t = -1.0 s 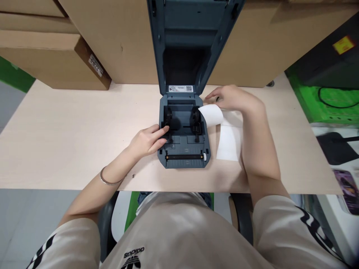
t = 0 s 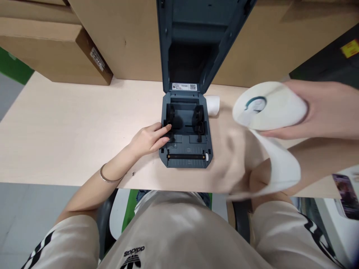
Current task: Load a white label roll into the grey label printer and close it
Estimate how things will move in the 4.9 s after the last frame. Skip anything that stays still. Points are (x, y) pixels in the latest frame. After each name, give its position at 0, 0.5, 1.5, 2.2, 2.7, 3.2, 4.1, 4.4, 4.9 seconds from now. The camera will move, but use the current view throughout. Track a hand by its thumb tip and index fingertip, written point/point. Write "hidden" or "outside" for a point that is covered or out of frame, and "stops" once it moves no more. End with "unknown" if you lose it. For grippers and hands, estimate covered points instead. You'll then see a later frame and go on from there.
large white label roll: (213, 105) (188, 115) (185, 117) stops
left hand: (166, 138)/(171, 126) (168, 137)/(170, 131) (165, 139)/(170, 131) (163, 140)/(170, 128) (172, 177)/(181, 155) (136, 170)/(142, 145) (168, 149)/(168, 128) (168, 151)/(159, 116) (194, 154)/(190, 104)

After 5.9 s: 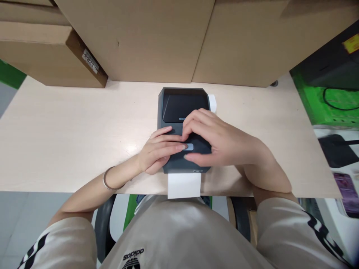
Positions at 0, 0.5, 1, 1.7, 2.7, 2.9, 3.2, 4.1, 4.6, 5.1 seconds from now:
large white label roll: (182, 121) (182, 121) (182, 121) (182, 121) (182, 121) (183, 121) (182, 120) (235, 93) (233, 112) (233, 119)
left hand: (168, 154)/(188, 147) (173, 171)/(189, 157) (173, 174)/(188, 162) (172, 180)/(177, 158) unknown
right hand: (185, 154)/(186, 144) (202, 156)/(201, 153) (198, 154)/(204, 158) (218, 144)/(213, 137) (237, 107)/(239, 132) (194, 116)/(193, 111) (180, 126)/(176, 106) (223, 106)/(238, 76) (230, 120)/(232, 100) (212, 106)/(212, 108)

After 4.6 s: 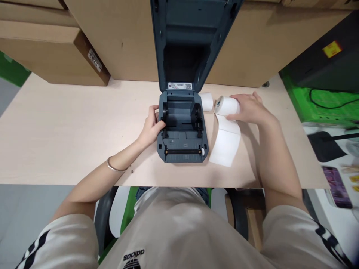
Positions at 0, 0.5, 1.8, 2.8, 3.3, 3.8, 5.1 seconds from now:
small white label roll: (206, 102) (205, 102) (173, 112) (176, 123) (178, 118) stops
left hand: (163, 125)/(160, 111) (165, 124)/(161, 110) (167, 122)/(162, 110) (168, 121)/(162, 109) (165, 124)/(162, 110) (171, 122)/(163, 114) (179, 173)/(178, 169)
right hand: (226, 117)/(227, 99) (209, 104)/(209, 107) (183, 111)/(183, 109) (180, 136)/(176, 135) (186, 164)/(175, 157) (184, 169)/(179, 154) unknown

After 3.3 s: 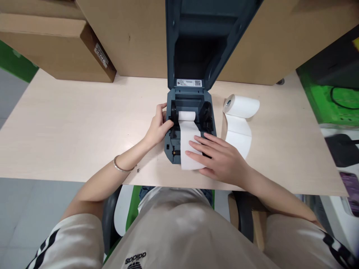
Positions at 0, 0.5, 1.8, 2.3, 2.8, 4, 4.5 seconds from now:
grey label printer with hinged lid: (191, 125) (191, 125) hidden (197, 122) (199, 116) (194, 125) (193, 125)
left hand: (172, 123)/(169, 108) (179, 120)/(170, 112) (186, 175)/(185, 169) (167, 179)/(176, 158) unknown

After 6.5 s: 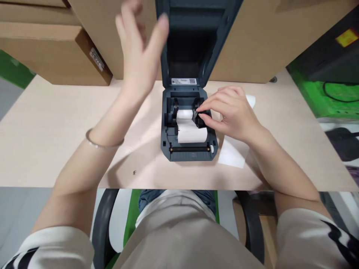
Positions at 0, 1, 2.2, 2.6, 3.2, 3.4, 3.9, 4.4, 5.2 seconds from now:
large white label roll: (249, 102) (249, 102) (247, 99) (222, 103) (185, 109) stops
small white label roll: (185, 114) hidden (212, 92) stops
left hand: (161, 30)/(141, 9) (165, 118)/(171, 115) (166, 118)/(169, 117) (165, 117)/(171, 116) stops

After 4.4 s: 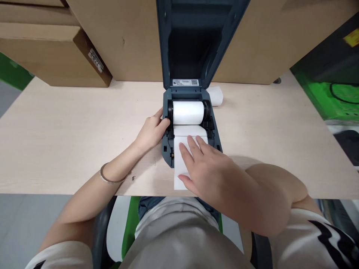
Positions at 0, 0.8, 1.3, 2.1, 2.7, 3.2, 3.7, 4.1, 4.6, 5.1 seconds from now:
right hand: (180, 170)/(178, 146) (195, 80)/(192, 44) (213, 58)/(195, 46) (186, 104)/(182, 74) (176, 92)/(180, 86) (177, 96)/(176, 84) (193, 103)/(181, 92) (210, 140)/(204, 133) (209, 147)/(212, 151) unknown

